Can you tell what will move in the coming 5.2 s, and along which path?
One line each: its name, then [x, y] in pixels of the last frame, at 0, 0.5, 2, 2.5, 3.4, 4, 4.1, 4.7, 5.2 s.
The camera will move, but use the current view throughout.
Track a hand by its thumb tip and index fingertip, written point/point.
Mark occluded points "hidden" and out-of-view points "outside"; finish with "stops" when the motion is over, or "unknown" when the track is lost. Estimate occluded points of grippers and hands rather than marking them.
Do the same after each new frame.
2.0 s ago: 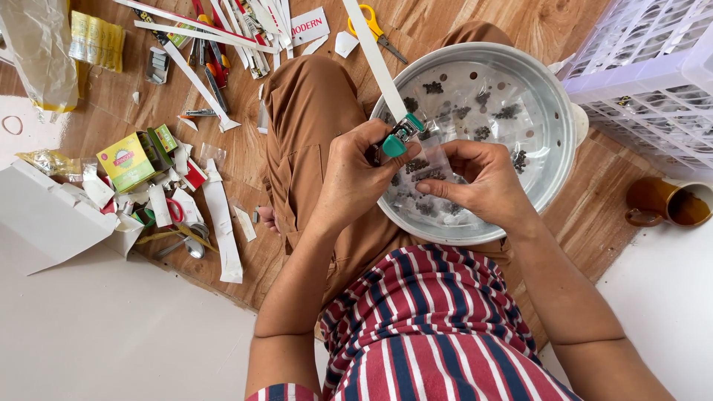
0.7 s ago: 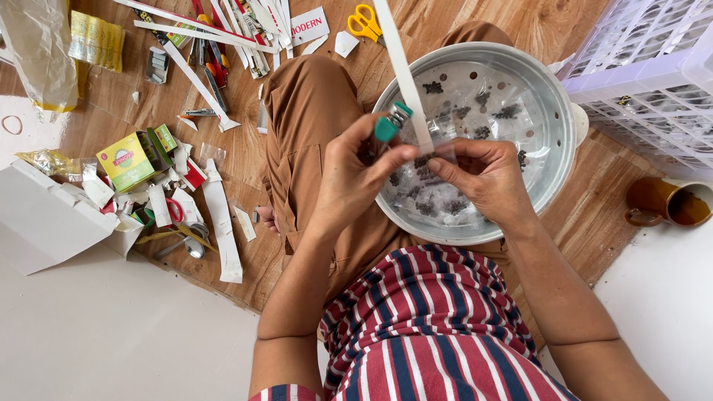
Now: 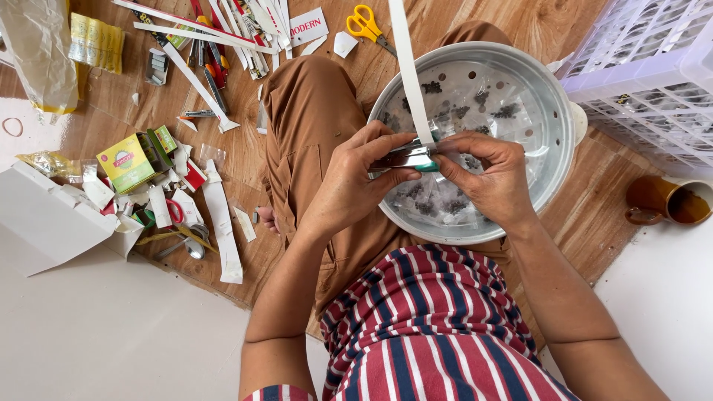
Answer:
green and metal stapler: [405, 158] [410, 156] [381, 145] [413, 177] [393, 146] [392, 150] [390, 149] [388, 150] [389, 136]
long white and red cardboard strip: [409, 74] [413, 71] [394, 70] [467, 87] [394, 72] [393, 73] [400, 73] [408, 77] [414, 76]
small clear packet of dark bits: [439, 163] [450, 159] [403, 172] hidden hidden hidden hidden hidden hidden
small clear packet of dark bits: hidden hidden [449, 166] [475, 174] [436, 159] [438, 162] [440, 162] [442, 159] [443, 155]
left hand: [420, 174]/[417, 134] [424, 168]/[423, 141] [408, 152]/[398, 161] [437, 177]/[434, 167] [433, 148]/[406, 164] [438, 151]/[415, 167] [437, 153]/[417, 166] [428, 151]/[423, 154] [420, 155]/[410, 124]
right hand: [429, 158]/[432, 151] [424, 164]/[434, 138] [469, 169]/[469, 158] [463, 155]/[465, 153] [428, 180]/[431, 163] [426, 173]/[428, 166] [427, 172]/[429, 165] [434, 169]/[435, 162] [435, 167]/[436, 160]

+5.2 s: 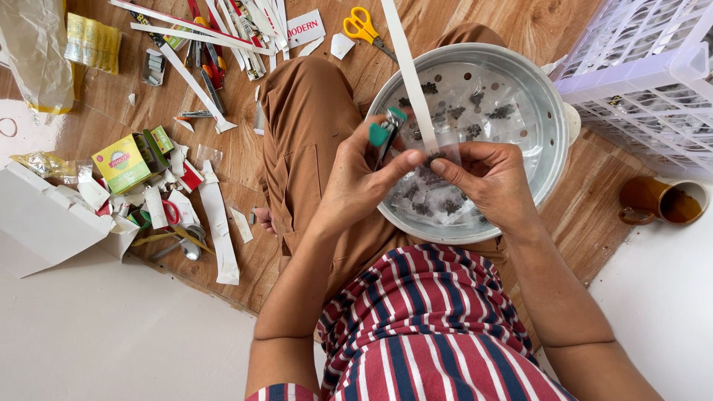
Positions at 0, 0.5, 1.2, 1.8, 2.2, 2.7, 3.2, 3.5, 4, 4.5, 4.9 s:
green and metal stapler: [384, 133] [402, 157] [388, 118] [371, 147] [404, 178] [373, 129] [384, 130] [384, 128] [388, 132] [391, 132] [394, 121]
long white and red cardboard strip: [409, 74] [401, 72] [399, 60] [415, 80] [500, 137] [393, 65] [380, 63] [396, 61] [397, 62] [400, 61] [406, 68]
small clear packet of dark bits: [438, 151] [443, 156] [429, 141] [397, 170] hidden hidden hidden hidden hidden hidden hidden
small clear packet of dark bits: hidden hidden hidden [465, 165] [464, 136] [465, 131] [434, 146] [426, 148] [432, 148] stops
left hand: [415, 151]/[406, 120] [415, 172]/[413, 135] [434, 128]/[419, 116] [399, 156]/[395, 153] [428, 183]/[425, 171] [411, 139]/[402, 146] [422, 143]/[405, 152] [421, 129]/[402, 148] [426, 133]/[398, 156] [429, 135]/[408, 152] [414, 142]/[400, 124]
right hand: [430, 164]/[432, 157] [428, 162]/[433, 151] [435, 162]/[455, 105] [478, 170]/[484, 162] [475, 148]/[470, 127] [471, 137]/[475, 131] [421, 157]/[428, 131] [419, 160]/[424, 142] [420, 152]/[421, 145] [424, 154]/[425, 145] [431, 152]/[432, 144]

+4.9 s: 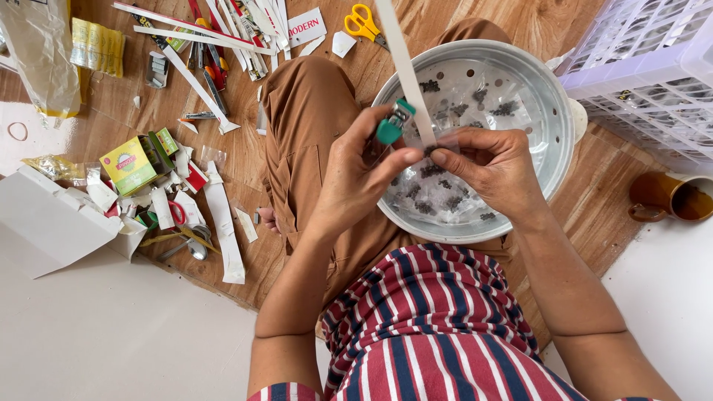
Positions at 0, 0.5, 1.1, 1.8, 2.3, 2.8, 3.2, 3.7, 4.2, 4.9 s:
green and metal stapler: [392, 123] [407, 158] [397, 107] [314, 129] [372, 194] [402, 169] [328, 150] [344, 150] [376, 133] [398, 137]
long white and red cardboard strip: [404, 69] [381, 73] [372, 58] [305, 70] [446, 216] [499, 183] [329, 79] [367, 78] [397, 60] [398, 59]
small clear packet of dark bits: [438, 150] [442, 154] [438, 127] [370, 145] [373, 155] [375, 166] [377, 174] [383, 169] hidden hidden
small clear packet of dark bits: hidden hidden hidden [443, 191] [461, 162] [435, 122] [443, 133] [437, 120] [451, 132] [431, 157]
left hand: [413, 144]/[399, 125] [415, 172]/[411, 139] [437, 144]/[416, 113] [355, 128]/[342, 134] [401, 191]/[390, 182] [398, 163]/[407, 159] [368, 154]/[353, 146] [385, 154]/[370, 153] [405, 141]/[390, 146] [427, 137]/[401, 154]
right hand: [432, 153]/[433, 144] [426, 158]/[426, 147] [425, 157]/[444, 107] [446, 202]/[442, 185] [460, 153]/[456, 123] [444, 158]/[440, 127] [439, 136]/[433, 120] [438, 113]/[437, 108] [461, 135]/[460, 131] [418, 171]/[420, 152]

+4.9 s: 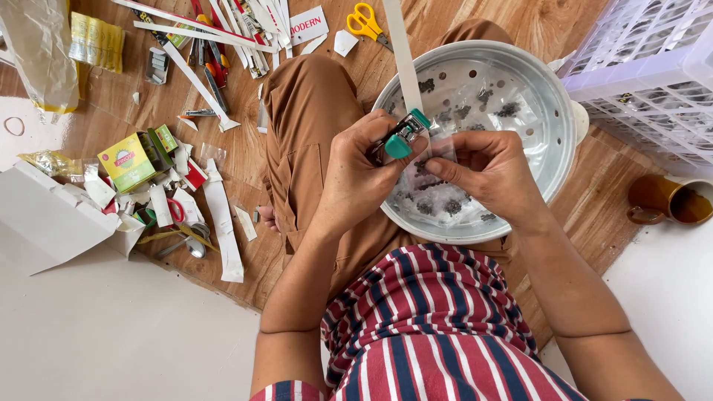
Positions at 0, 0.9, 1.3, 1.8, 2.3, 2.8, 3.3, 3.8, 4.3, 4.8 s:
green and metal stapler: [402, 136] [384, 133] [405, 159] [371, 129] [359, 155] [417, 192] [375, 137] [387, 144] [380, 138] [386, 159]
long white and red cardboard strip: [403, 58] [427, 72] [410, 90] [388, 79] [378, 109] [491, 206] [414, 98] [395, 107] [394, 89] [406, 75]
small clear packet of dark bits: [435, 157] [430, 157] [441, 161] [417, 159] [393, 178] [398, 177] [403, 176] hidden hidden hidden
small clear packet of dark bits: hidden hidden hidden hidden hidden [458, 196] [476, 210] [427, 169] [425, 168] [431, 157]
left hand: [431, 137]/[404, 153] [392, 151]/[387, 105] [413, 171]/[414, 139] [412, 161]/[394, 129] [390, 162]/[380, 159] [426, 203]/[430, 188] [415, 152]/[401, 163] [431, 157]/[403, 160] [423, 152]/[401, 148] [393, 177]/[388, 132]
right hand: [421, 171]/[423, 152] [423, 158]/[432, 144] [421, 172]/[429, 144] [403, 180]/[417, 137] [511, 136]/[499, 116] [466, 193]/[452, 193] [465, 187]/[469, 178] [416, 182]/[419, 161] [412, 174]/[415, 158] [419, 166]/[422, 152]

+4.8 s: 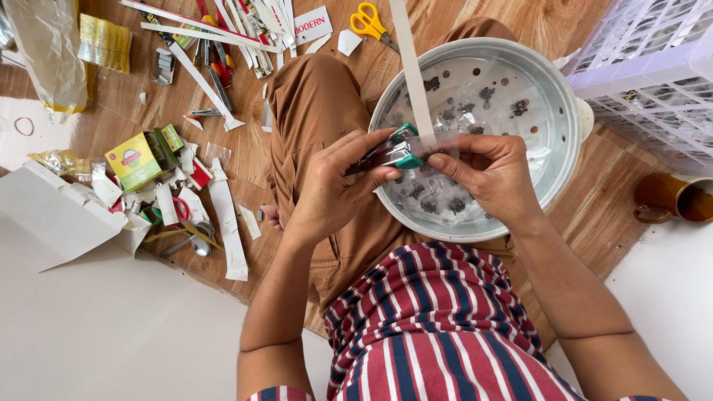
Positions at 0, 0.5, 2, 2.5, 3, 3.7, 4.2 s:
green and metal stapler: [392, 153] [407, 159] [402, 155] [398, 143] [409, 141] [374, 123] [395, 144]
long white and red cardboard strip: [412, 69] [412, 108] [446, 93] [391, 74] [406, 71] [442, 73] [433, 76]
small clear packet of dark bits: [437, 151] [442, 159] [449, 143] hidden hidden hidden hidden
left hand: [399, 170]/[395, 125] [416, 172]/[416, 145] [439, 161]/[414, 162] [435, 147]/[419, 160] [442, 155]/[419, 153] [409, 141]/[394, 123] [424, 148]/[408, 148]
right hand: [425, 161]/[428, 147] [421, 173]/[430, 138] [481, 146]/[462, 127] [455, 170]/[463, 158] [423, 171]/[424, 158] [429, 159]/[436, 148] [426, 167]/[435, 155]

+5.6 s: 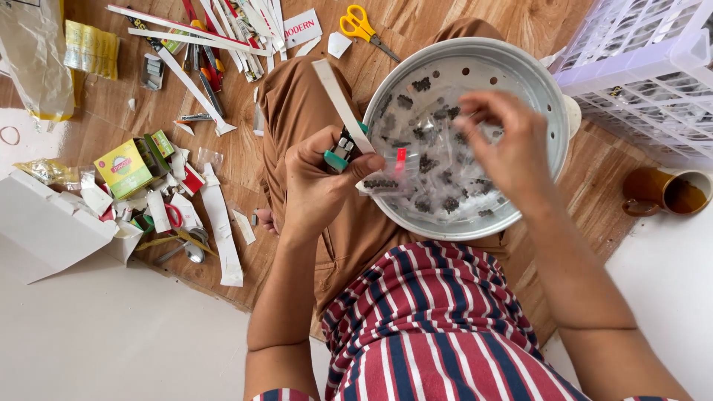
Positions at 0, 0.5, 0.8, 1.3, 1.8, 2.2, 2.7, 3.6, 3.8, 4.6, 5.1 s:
green and metal stapler: [343, 148] [358, 170] [393, 162] [393, 150] [397, 142] [392, 146] [364, 132] [395, 161] [398, 161] [340, 160] [362, 171]
long white and red cardboard strip: [342, 106] [386, 159] [451, 142] [421, 87] [389, 82] [382, 92] [395, 88] [403, 93] [398, 110] [344, 131] [394, 170]
small clear packet of dark bits: [388, 175] [391, 191] hidden hidden hidden hidden hidden hidden hidden hidden hidden
small clear packet of dark bits: [459, 123] [463, 133] [450, 162] [473, 145] [428, 163] [419, 162] [419, 157] [429, 161] [429, 157] [389, 180] hidden
left hand: [398, 159]/[371, 161] [396, 190]/[386, 176] [435, 181]/[412, 177] [428, 158]/[408, 164] [430, 153]/[410, 158] [414, 149]/[401, 152] [404, 143]/[392, 129] [405, 176]/[398, 136] [406, 175]/[404, 143] [388, 170]/[368, 160] [395, 174]/[378, 170]
right hand: [447, 138]/[449, 112] [455, 117]/[458, 114] [436, 163]/[438, 152] [478, 158]/[484, 147] [419, 168]/[424, 146] [402, 176]/[407, 163] [411, 165]/[414, 154] [414, 165]/[419, 154] [413, 174]/[420, 151] [406, 156]/[409, 137] [428, 155]/[433, 123]

